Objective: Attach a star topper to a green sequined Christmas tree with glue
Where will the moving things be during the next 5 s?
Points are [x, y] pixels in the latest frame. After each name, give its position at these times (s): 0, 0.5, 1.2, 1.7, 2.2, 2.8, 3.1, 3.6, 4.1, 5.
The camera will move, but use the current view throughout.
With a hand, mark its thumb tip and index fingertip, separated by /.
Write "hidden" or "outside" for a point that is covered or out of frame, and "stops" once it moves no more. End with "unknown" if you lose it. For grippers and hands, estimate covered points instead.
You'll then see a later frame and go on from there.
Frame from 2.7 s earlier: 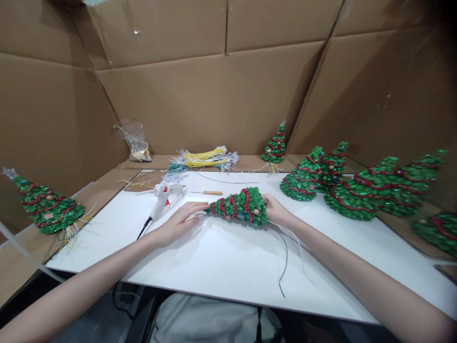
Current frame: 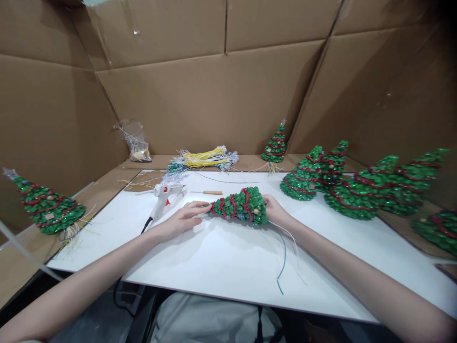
right hand: [245, 212]/[248, 212] [246, 212]/[250, 211] [246, 212]/[247, 210] [246, 209]/[244, 207] [249, 208]/[246, 205] [251, 208]/[250, 205] [250, 208]/[250, 207] [254, 207]/[249, 203] stops

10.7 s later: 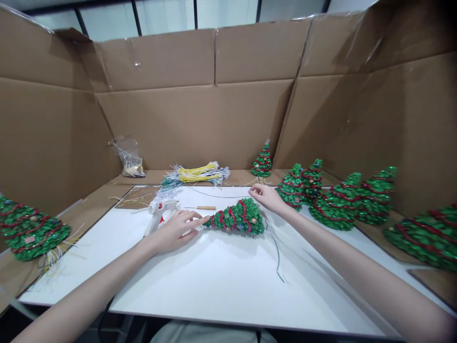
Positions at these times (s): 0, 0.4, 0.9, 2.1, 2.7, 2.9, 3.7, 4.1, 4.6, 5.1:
pair of thin green and white wires: [217, 196] [217, 196] [222, 190] [129, 206] [179, 208] [167, 199] [125, 199] [167, 215] [194, 222] [189, 226]
left hand: [197, 231]/[212, 219] [195, 232]/[210, 219] [195, 230]/[210, 220] [143, 194]/[155, 227] [196, 204]/[200, 226] [185, 192]/[213, 213] [123, 191]/[161, 210] [124, 222]/[178, 199] [163, 206]/[171, 228] [168, 203]/[174, 208]
right hand: [251, 193]/[250, 195] [249, 197]/[247, 197] [256, 191]/[254, 193] [244, 209]/[242, 211] [242, 206]/[240, 205] [236, 211]/[231, 209] [216, 234]/[215, 241] [231, 231]/[231, 236] [237, 231]/[241, 235] [239, 228]/[242, 232]

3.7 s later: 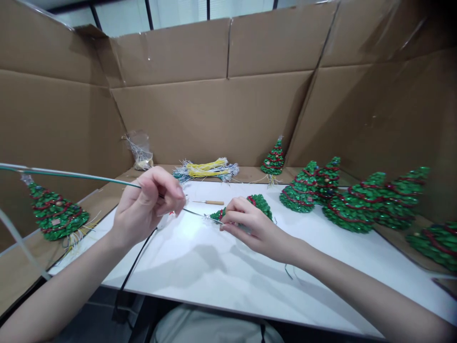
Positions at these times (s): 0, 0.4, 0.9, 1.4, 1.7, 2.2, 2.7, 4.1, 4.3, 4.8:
green sequined tree with star and yellow wires: [55, 212] [55, 212] [55, 212] [55, 212] [55, 212] [55, 212] [55, 212] [58, 213] [61, 211] [91, 168]
pair of thin green and white wires: [143, 187] [181, 204] [206, 212] [201, 216] [171, 209] [174, 208] [182, 220] [269, 200] [276, 198] [292, 191]
left hand: [145, 176]/[178, 197] [144, 206]/[191, 189] [177, 195]/[183, 217] [180, 194]/[185, 199] [180, 202]/[185, 204] [181, 200]/[186, 207] [169, 175]/[170, 189] [61, 180]/[42, 186] [61, 175]/[50, 180] [87, 137]/[84, 132]
right hand: [226, 227]/[224, 233] [241, 224]/[240, 230] [246, 225]/[250, 229] [248, 223]/[251, 226] [246, 223]/[241, 222] [232, 223]/[223, 212] [174, 244]/[185, 234] [258, 188]/[261, 207] [265, 189]/[268, 208] [276, 189]/[277, 208]

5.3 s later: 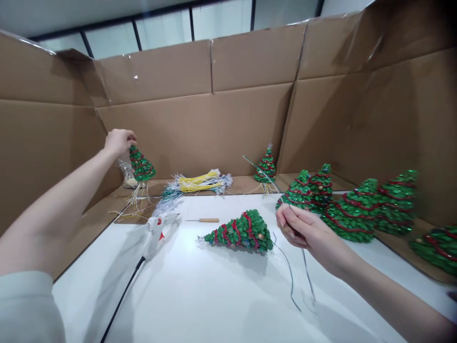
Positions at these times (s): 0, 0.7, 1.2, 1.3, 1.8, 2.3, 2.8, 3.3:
green sequined tree with star and yellow wires: [141, 164] [159, 167] [170, 127] [188, 127] [264, 161] [263, 164] [270, 165] [270, 165]
pair of thin green and white wires: [291, 217] [294, 203] [310, 202] [318, 204] [349, 210] [344, 209] [352, 211] [352, 211]
left hand: [136, 141]/[134, 139] [156, 150]/[155, 150] [167, 97]/[167, 93] [185, 93]/[183, 89] [252, 143]/[252, 141] [254, 151]/[253, 149] [275, 151]/[275, 140] [280, 152]/[283, 143]
right hand: [282, 206]/[283, 226] [288, 198]/[290, 217] [304, 197]/[306, 215] [312, 199]/[313, 218] [343, 201]/[341, 221] [339, 202]/[335, 220] [348, 204]/[341, 221] [346, 205]/[339, 222]

